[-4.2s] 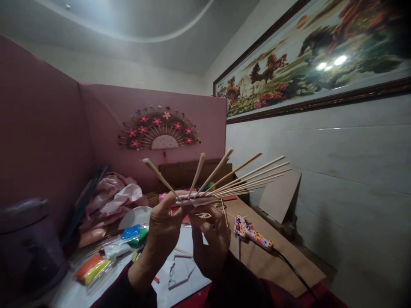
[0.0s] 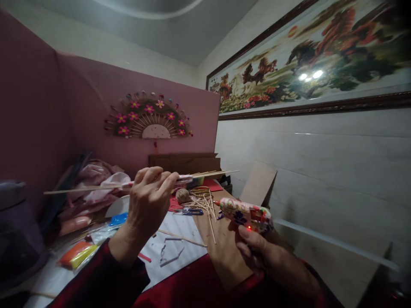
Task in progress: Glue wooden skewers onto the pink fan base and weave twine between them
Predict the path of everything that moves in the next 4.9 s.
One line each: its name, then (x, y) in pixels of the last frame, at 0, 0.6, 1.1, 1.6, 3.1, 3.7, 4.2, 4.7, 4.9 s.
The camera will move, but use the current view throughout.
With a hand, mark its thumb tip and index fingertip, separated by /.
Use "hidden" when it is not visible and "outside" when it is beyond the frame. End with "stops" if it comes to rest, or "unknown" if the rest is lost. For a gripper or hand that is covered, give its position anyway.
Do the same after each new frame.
pink fan base with wooden skewers: (161, 181) (173, 186) (176, 189) stops
floral hot glue gun: (245, 215) (235, 213) (224, 211) (222, 211) (227, 210) (232, 212) (236, 214) (230, 213) (230, 213)
left hand: (171, 181)/(181, 176) (186, 190)/(195, 184) (189, 192)/(199, 185) (190, 193)/(201, 185) (190, 192)/(199, 186) (190, 190)/(197, 185) (193, 192)/(198, 187) (192, 194)/(202, 190) (193, 194)/(203, 190)

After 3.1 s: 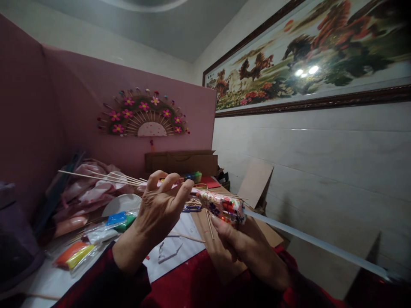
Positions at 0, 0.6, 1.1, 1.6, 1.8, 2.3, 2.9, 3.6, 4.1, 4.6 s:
pink fan base with wooden skewers: (170, 187) (170, 187) (171, 186) (172, 187) (172, 188) (172, 187) (172, 188) (173, 188) (157, 180) (168, 182)
floral hot glue gun: (222, 206) (227, 208) (231, 210) (224, 209) (224, 209) (224, 209) (230, 210) (251, 204) (229, 206) (232, 214)
left hand: (186, 189)/(195, 183) (186, 188)/(192, 182) (189, 189)/(193, 184) (188, 191)/(198, 186) (188, 192)/(198, 187) (189, 192)/(199, 187) (189, 190)/(196, 185) (181, 186)/(186, 181) (169, 177)/(173, 169) (176, 180)/(178, 173)
right hand: (214, 213)/(205, 221) (218, 213)/(223, 233) (220, 217)/(222, 239) (218, 219)/(206, 209) (217, 219)/(204, 206) (219, 218)/(206, 210) (221, 218)/(215, 228) (235, 213)/(225, 217) (231, 212)/(231, 208) (208, 207)/(207, 208)

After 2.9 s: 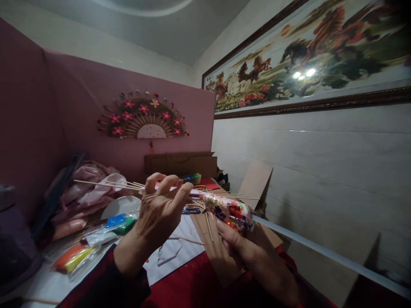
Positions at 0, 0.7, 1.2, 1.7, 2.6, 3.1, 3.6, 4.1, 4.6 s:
pink fan base with wooden skewers: (171, 190) (173, 190) (157, 182) (168, 184) (161, 178) (163, 179) (167, 181) (177, 187) (174, 180)
floral hot glue gun: (229, 212) (249, 206) (228, 207) (233, 219) stops
left hand: (189, 192)/(195, 187) (181, 188)/(186, 183) (168, 179)/(173, 172) (176, 183)/(177, 175) (167, 177)/(168, 172) (169, 179)/(172, 174) (168, 182)/(175, 175) (173, 188)/(186, 183) (178, 186)/(181, 179)
right hand: (220, 220)/(214, 230) (234, 215)/(224, 219) (230, 214)/(231, 210) (207, 209)/(206, 210) (174, 193)/(178, 195) (191, 187)/(195, 181) (191, 189)/(191, 182) (188, 191)/(191, 178) (191, 188)/(190, 186)

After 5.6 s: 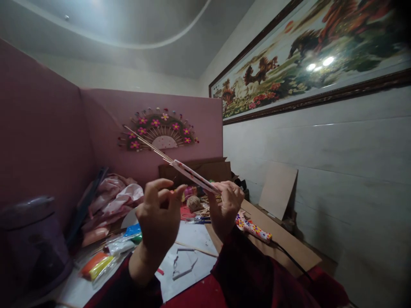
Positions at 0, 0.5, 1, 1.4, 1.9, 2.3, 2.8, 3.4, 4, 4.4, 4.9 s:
pink fan base with wooden skewers: (195, 176) (202, 174) (205, 182) (207, 184) (216, 192) (219, 194) (220, 194) (225, 193) (237, 181) (238, 172) (235, 173)
left hand: (183, 187)/(173, 183) (212, 248)/(207, 252) (185, 184)/(186, 189) (188, 185)/(192, 190) (203, 200)/(208, 197) (209, 204)/(212, 203) (208, 208)/(204, 219) (193, 208)/(193, 208) (197, 203)/(194, 212) (192, 192)/(178, 213) (195, 211)/(202, 215)
right hand: (211, 189)/(211, 187) (212, 186)/(216, 184) (215, 189)/(217, 185) (215, 188)/(215, 186) (210, 190)/(211, 189) (213, 193)/(215, 186) (214, 189)/(215, 185) (211, 187)/(212, 185) (211, 186)/(213, 181) stops

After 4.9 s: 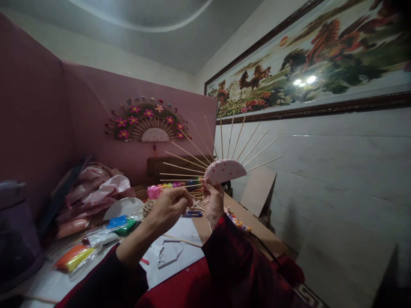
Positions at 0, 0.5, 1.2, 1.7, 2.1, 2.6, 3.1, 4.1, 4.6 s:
pink fan base with wooden skewers: (225, 171) (217, 173) (206, 184) (208, 183) (209, 182) (210, 180) (208, 179) (172, 180) (176, 186)
left hand: (186, 204)/(193, 208) (194, 194)/(191, 195) (185, 190)/(183, 196) (182, 188)/(174, 188) (215, 234)/(214, 237) (209, 195)/(209, 198) (195, 174)/(191, 172) (170, 184)/(172, 181) (173, 193)/(178, 191)
right hand: (205, 179)/(206, 177) (202, 180)/(200, 182) (189, 192)/(190, 194) (191, 189)/(194, 190) unknown

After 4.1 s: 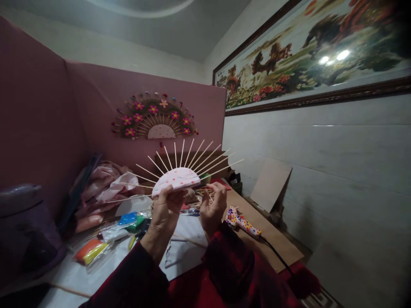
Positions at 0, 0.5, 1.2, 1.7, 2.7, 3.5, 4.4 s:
pink fan base with wooden skewers: (176, 181) (180, 188) (188, 189) (189, 187) (187, 192) (190, 191) (194, 187)
left hand: (174, 186)/(177, 183) (178, 195)/(183, 192) (191, 202)/(190, 196) (189, 201)/(186, 195) (182, 197)/(182, 200) (174, 195)/(177, 197) (174, 198)/(178, 215)
right hand: (207, 192)/(204, 185) (192, 193)/(191, 195) (200, 188)/(196, 188) (200, 189)/(195, 192) (199, 190)/(193, 194) (200, 191)/(196, 191) (202, 189)/(199, 189)

